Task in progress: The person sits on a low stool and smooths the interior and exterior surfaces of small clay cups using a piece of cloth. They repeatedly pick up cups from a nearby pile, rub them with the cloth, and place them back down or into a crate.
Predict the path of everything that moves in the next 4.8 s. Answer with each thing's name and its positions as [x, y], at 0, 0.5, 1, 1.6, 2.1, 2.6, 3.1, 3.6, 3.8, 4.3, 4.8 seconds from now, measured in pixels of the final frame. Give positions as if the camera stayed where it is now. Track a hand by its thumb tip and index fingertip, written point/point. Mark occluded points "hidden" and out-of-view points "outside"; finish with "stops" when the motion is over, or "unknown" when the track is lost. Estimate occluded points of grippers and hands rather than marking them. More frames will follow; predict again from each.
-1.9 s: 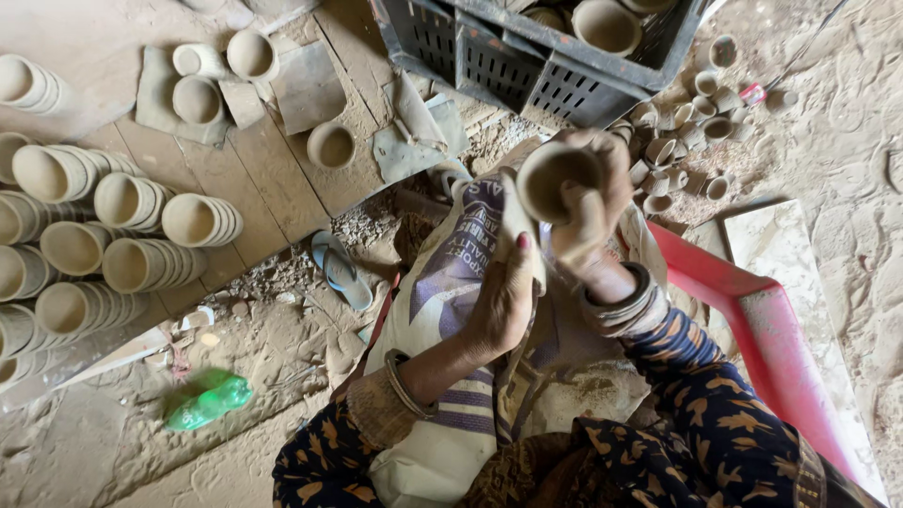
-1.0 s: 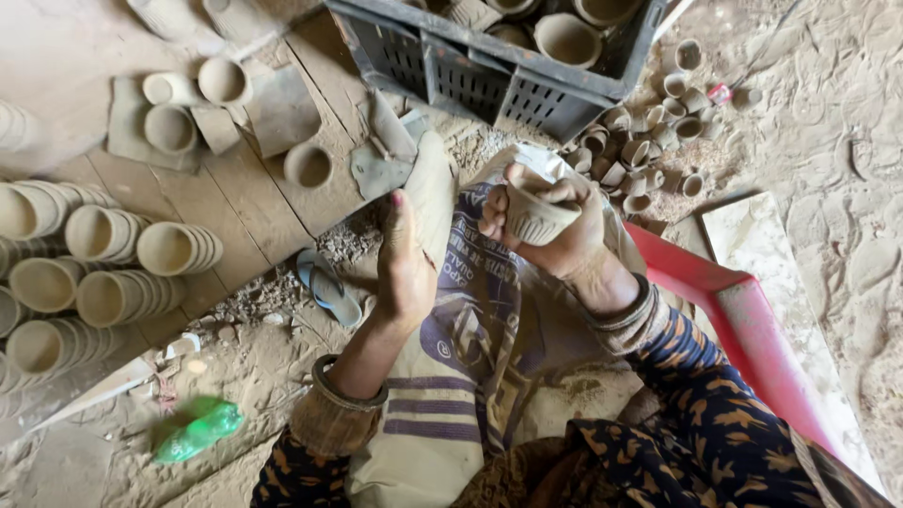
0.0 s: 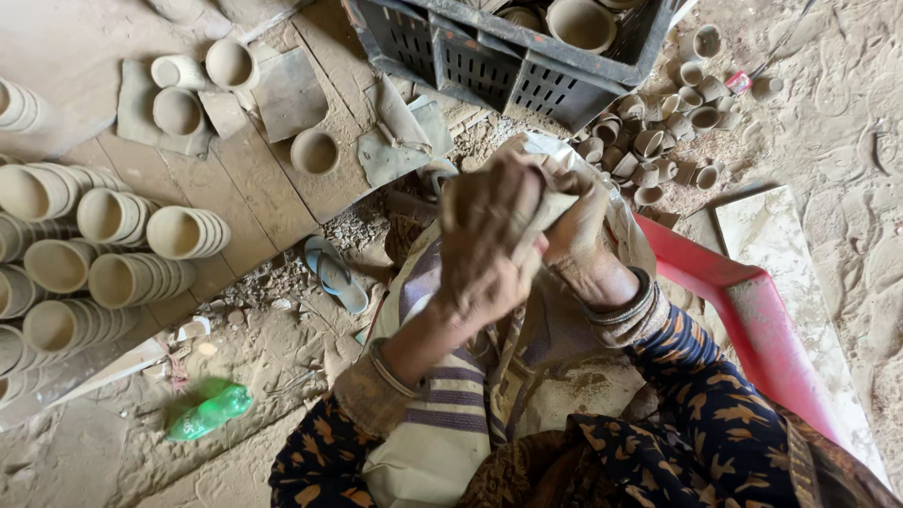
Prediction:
small ribbed clay cup: [556, 195] [529, 191] [513, 215] [537, 229] [498, 215] [500, 214] [510, 206] [500, 220] [509, 208] [526, 226] [538, 268]
beige smoothing cloth: [515, 205] [481, 223] [471, 198] [474, 231] [495, 254] [441, 224] [499, 245] [468, 247] [483, 257] [489, 268] [494, 301]
left hand: [530, 225]/[518, 169] [464, 217]/[464, 179] [445, 203]/[472, 164] [538, 261]/[542, 231] [504, 259]/[505, 222] [521, 243]/[519, 221] [507, 237]/[515, 224] [524, 250]/[519, 231] [500, 254]/[507, 252] [502, 263]/[508, 258] [511, 282]/[516, 281]
right hand: [561, 178]/[524, 169] [569, 174]/[527, 158] [513, 248]/[551, 162] [555, 184]/[514, 201] [503, 198]/[483, 186] [496, 204]/[479, 192] [509, 198]/[491, 174] [494, 183]/[469, 188] [531, 209]/[501, 185] [536, 239]/[509, 196] [556, 240]/[519, 220]

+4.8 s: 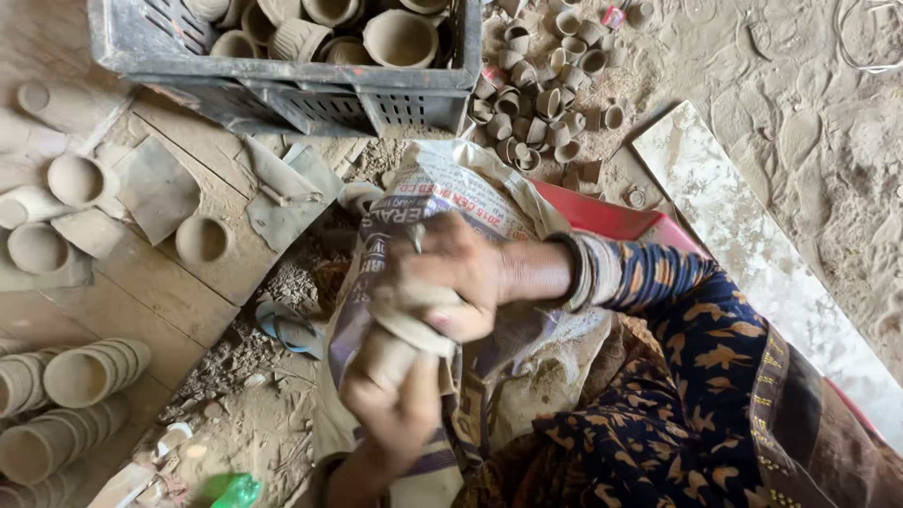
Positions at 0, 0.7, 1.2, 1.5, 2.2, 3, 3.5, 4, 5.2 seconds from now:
small ribbed clay cup: [420, 313] [391, 251] [435, 231] [452, 236] [457, 250] [451, 271] [432, 276] [433, 274] [438, 284]
beige smoothing cloth: [397, 354] [376, 266] [370, 269] [341, 293] [357, 333] [438, 292] [421, 290] [421, 283] [421, 305]
left hand: [408, 329]/[415, 325] [384, 272]/[384, 265] [382, 256]/[379, 241] [342, 293]/[335, 273] [425, 315]/[410, 300] [466, 289]/[457, 285] [445, 288]/[439, 283] [440, 285]/[440, 274] [454, 289]/[448, 284]
right hand: [421, 285]/[393, 267] [373, 253]/[373, 255] [428, 206]/[402, 209] [471, 225]/[431, 222] [445, 228]/[433, 231] [446, 247]/[426, 253] [430, 258]/[412, 265] [438, 250]/[413, 263] [434, 262]/[408, 268]

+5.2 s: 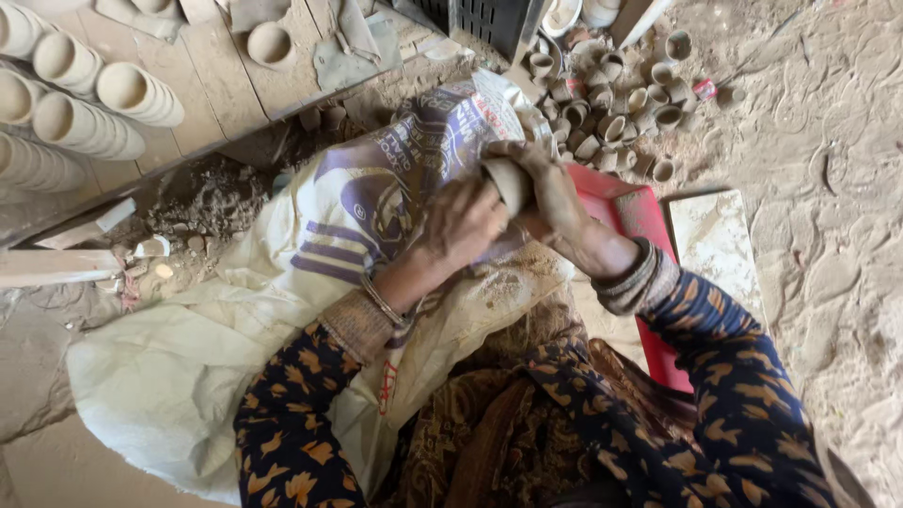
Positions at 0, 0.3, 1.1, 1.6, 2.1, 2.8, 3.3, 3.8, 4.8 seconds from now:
small ribbed clay cup: [508, 183] [542, 194] [522, 156] [543, 180] [534, 170] [524, 175] [510, 176] [547, 164] [524, 171]
beige smoothing cloth: [483, 195] [532, 222] [453, 154] [455, 164] [449, 157] [473, 190] [469, 197] [467, 168] [488, 184]
left hand: [519, 195]/[517, 187] [522, 201]/[519, 195] [469, 143]/[472, 137] [460, 156]/[472, 127] [450, 149]/[463, 120] [521, 206]/[518, 182] [513, 210]/[516, 193] [465, 171]/[479, 166] [525, 204]/[538, 175]
right hand: [519, 158]/[490, 156] [544, 171]/[516, 160] [545, 123]/[509, 132] [548, 116]/[515, 159] [557, 111]/[502, 133] [536, 138]/[511, 140] [520, 143]/[504, 150] [570, 131]/[537, 130] [544, 139]/[509, 150]

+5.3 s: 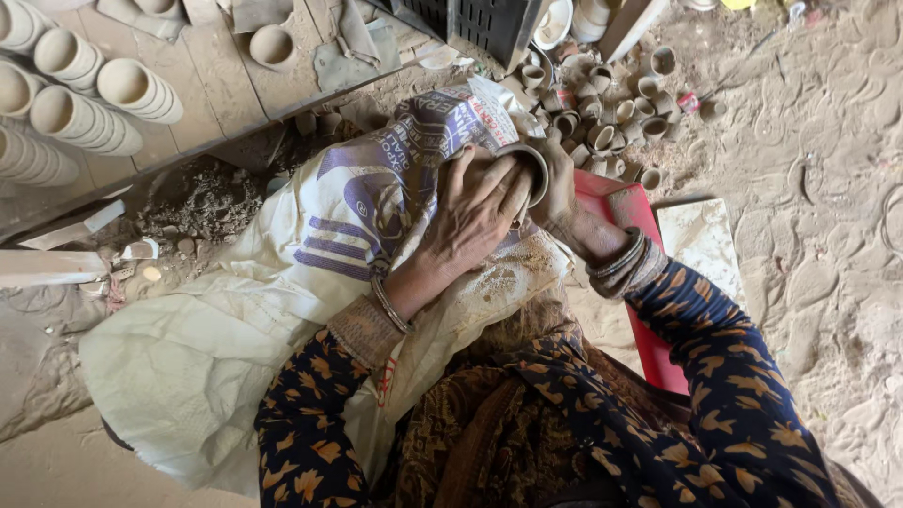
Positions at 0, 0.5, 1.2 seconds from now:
small ribbed clay cup: [521, 174] [553, 164] [535, 166]
beige smoothing cloth: [480, 183] [457, 137] [487, 177]
left hand: [516, 205]/[528, 174] [451, 170]/[473, 131] [532, 207]/[541, 180]
right hand: [540, 139]/[512, 148] [558, 161]/[524, 157] [547, 130]/[516, 137]

